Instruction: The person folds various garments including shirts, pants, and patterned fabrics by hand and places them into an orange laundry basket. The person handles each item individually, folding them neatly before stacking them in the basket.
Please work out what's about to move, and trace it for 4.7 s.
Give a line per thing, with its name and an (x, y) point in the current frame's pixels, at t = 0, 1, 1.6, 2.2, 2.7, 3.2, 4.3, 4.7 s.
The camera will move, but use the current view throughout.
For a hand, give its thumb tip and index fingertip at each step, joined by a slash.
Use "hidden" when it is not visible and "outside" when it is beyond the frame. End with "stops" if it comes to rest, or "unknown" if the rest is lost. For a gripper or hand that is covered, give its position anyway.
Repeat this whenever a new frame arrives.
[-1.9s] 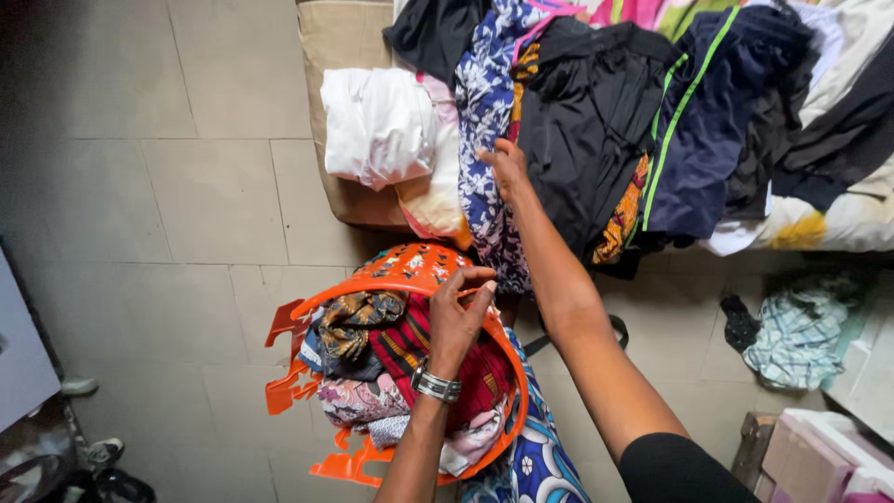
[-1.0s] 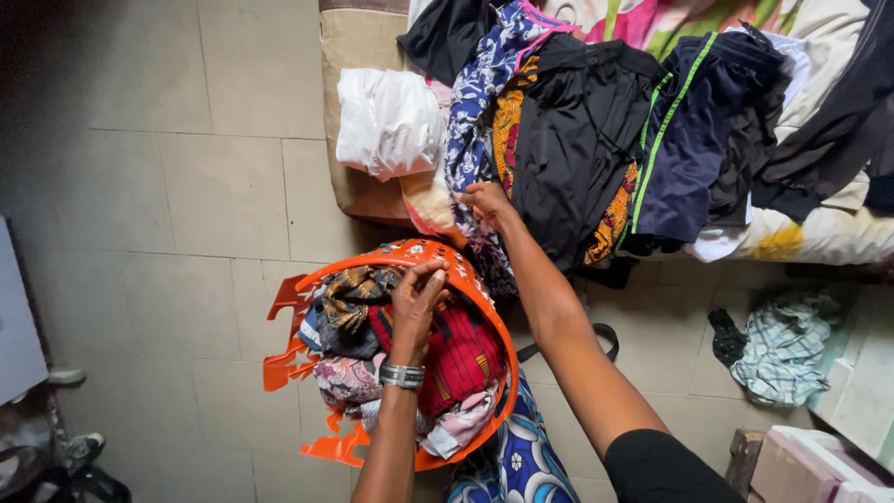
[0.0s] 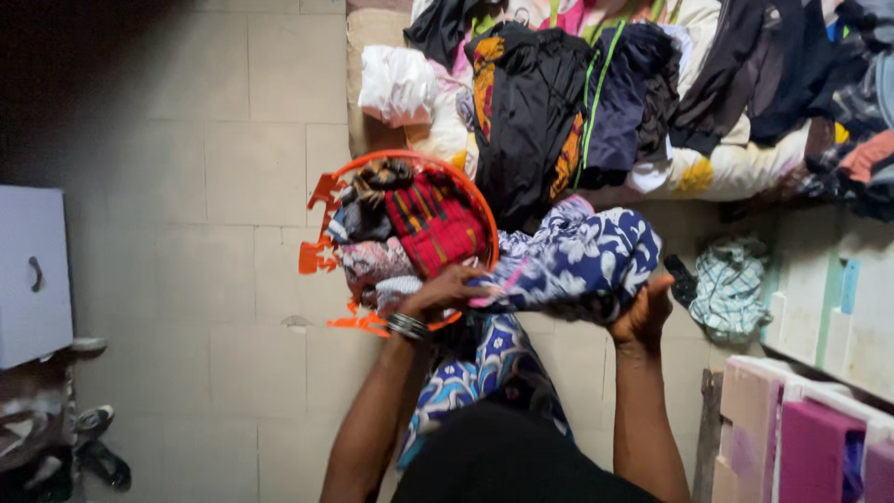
navy and white floral garment: (576, 261) (512, 330) (694, 354) (674, 382) (491, 392) (448, 419) (443, 445) (457, 394)
left hand: (495, 284)/(502, 279) (446, 355)/(440, 324) (543, 454)/(515, 428) (649, 322)/(615, 285) (456, 406)/(434, 376) (454, 445)/(408, 408) (423, 403)/(432, 373) (435, 466)/(456, 410)
right hand: (666, 277)/(618, 239) (628, 334)/(633, 330) (759, 256)/(767, 222) (713, 355)/(693, 185) (578, 397)/(535, 335) (556, 465)/(492, 357) outside/(489, 490) (492, 430)/(475, 379)

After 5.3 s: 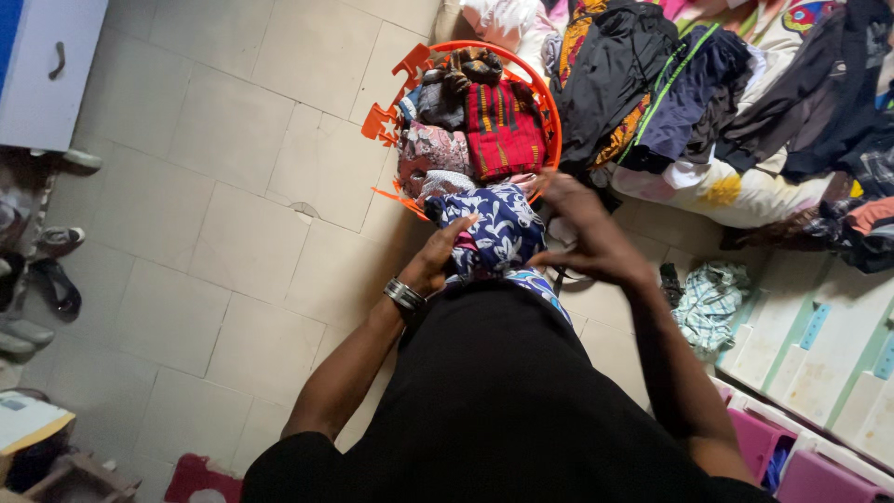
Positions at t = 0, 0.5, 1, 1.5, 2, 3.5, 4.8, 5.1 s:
navy and white floral garment: (492, 231) (499, 221) (485, 207) (476, 194) (460, 176) (447, 159) (399, 31) hidden
left hand: (470, 221)/(486, 230) (475, 217)/(483, 214) (456, 223)/(450, 201) (462, 200)/(447, 184) (460, 192)/(435, 160) (427, 165)/(427, 157) outside outside
right hand: (534, 260)/(538, 183) (528, 231)/(519, 185) (522, 219)/(515, 202) (499, 214)/(504, 188) (478, 211)/(468, 171) (458, 184)/(461, 157) outside outside

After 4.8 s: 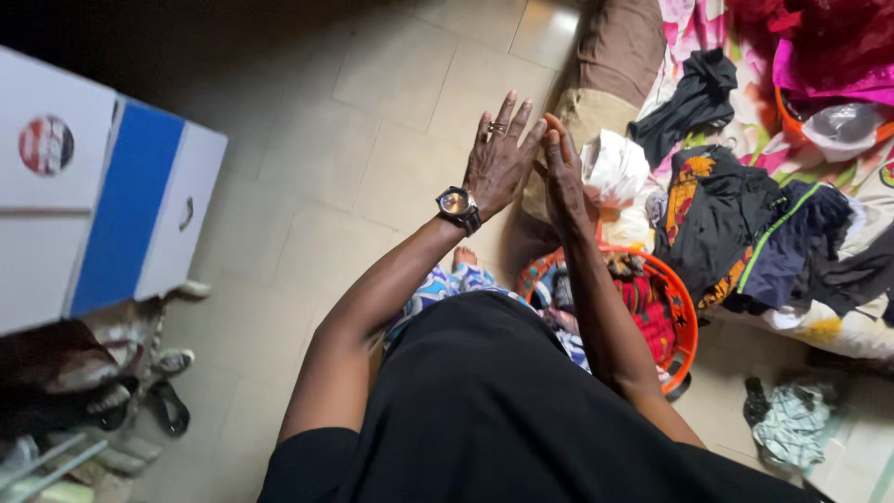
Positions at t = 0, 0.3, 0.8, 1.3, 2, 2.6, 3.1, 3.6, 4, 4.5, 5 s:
left hand: (518, 164)/(540, 120) (536, 76)/(570, 22) outside outside outside outside outside outside outside outside outside
right hand: (555, 137)/(547, 120) (583, 36)/(576, 25) outside outside outside outside outside outside outside outside outside

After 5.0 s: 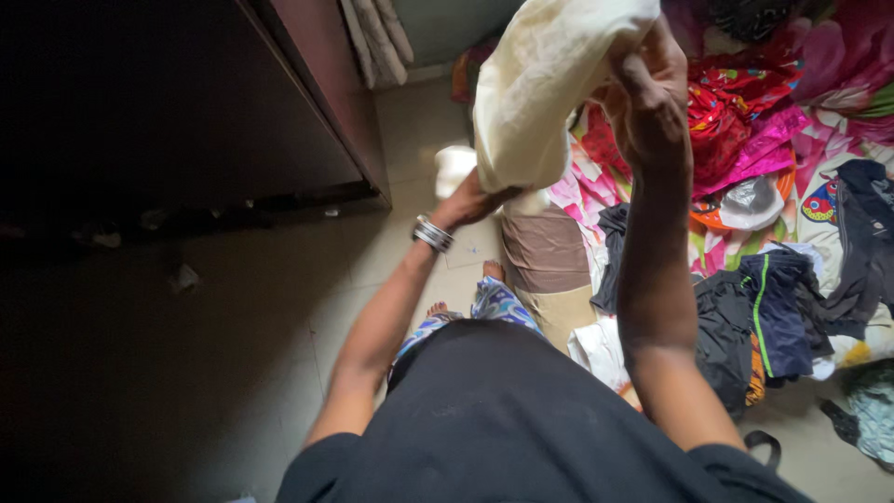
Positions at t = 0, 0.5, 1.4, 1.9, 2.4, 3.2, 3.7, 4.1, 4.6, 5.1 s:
cream garment: (538, 98) (497, 207) (499, 152) (500, 210) (533, 172) (542, 177) (519, 166) (532, 186) (514, 222) (539, 182)
left hand: (514, 197)/(517, 161) (487, 130)/(510, 135) (408, 184)/(386, 168) (369, 136)/(373, 140) (369, 133)/(374, 113) (333, 154)/(336, 152) (451, 142)/(452, 144) (521, 183)/(531, 156) (449, 183)/(461, 187) (529, 221)/(534, 183)
right hand: (627, 61)/(617, 29) (510, 245)/(509, 250) (586, 186)/(583, 173) (669, 144)/(661, 139) (719, 143)/(713, 122) (759, 165)/(756, 164) (593, 166)/(589, 172) (550, 172)/(542, 156) (607, 207)/(601, 205) (540, 187)/(522, 190)

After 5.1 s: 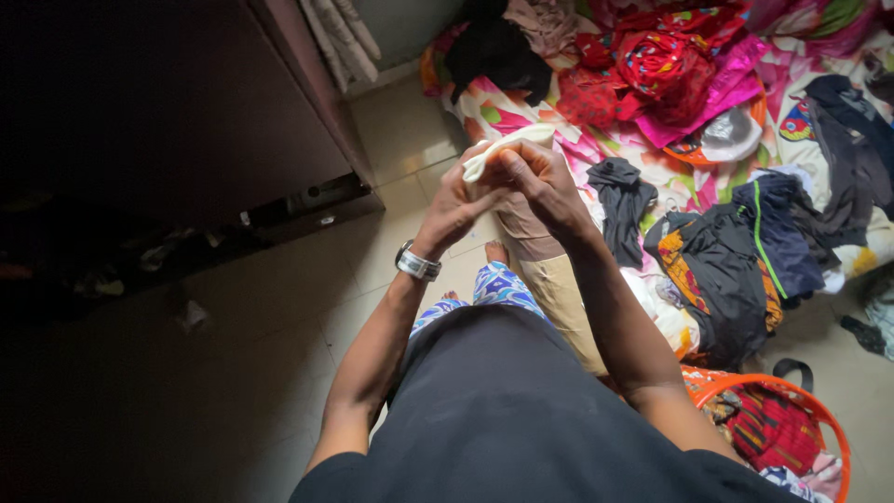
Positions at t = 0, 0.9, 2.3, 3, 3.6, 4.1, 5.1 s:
cream garment: (503, 151) (519, 268) (682, 403) (732, 454) (743, 486) outside outside
left hand: (501, 192)/(499, 150) (519, 300)/(531, 267) (761, 401)/(748, 399) (771, 460)/(759, 447) (749, 479)/(747, 449) (740, 484)/(753, 470) (634, 291)/(645, 279)
right hand: (505, 155)/(489, 161) (524, 280)/(512, 280) (756, 416)/(746, 408) (766, 475)/(793, 481) (770, 461)/(816, 476) (761, 470)/(801, 491) (668, 291)/(684, 281)

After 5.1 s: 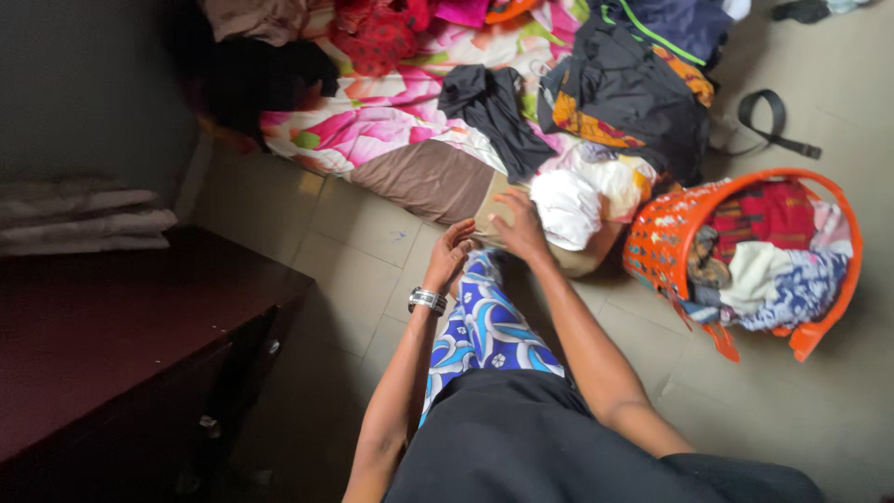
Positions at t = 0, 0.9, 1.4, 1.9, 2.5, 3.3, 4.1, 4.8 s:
red garment with multicolour print: outside outside outside (242, 18) (146, 44) (175, 27) stops
red garment with dark spots: (377, 38) (377, 38) (377, 38) (377, 38) (377, 38) (279, 32) (350, 133) outside
left hand: (468, 244)/(471, 221) (350, 205)/(354, 189) (312, 185)/(318, 176) (210, 128)/(254, 127) (141, 94)/(137, 84) (291, 100)/(290, 62) (216, 32)/outside outside
right hand: (492, 218)/(497, 197) (410, 172)/(414, 150) (334, 32)/(349, 22) (261, 157)/(248, 141) (355, 66)/(355, 34) (302, 112)/(291, 90) (510, 90)/(499, 80) unknown

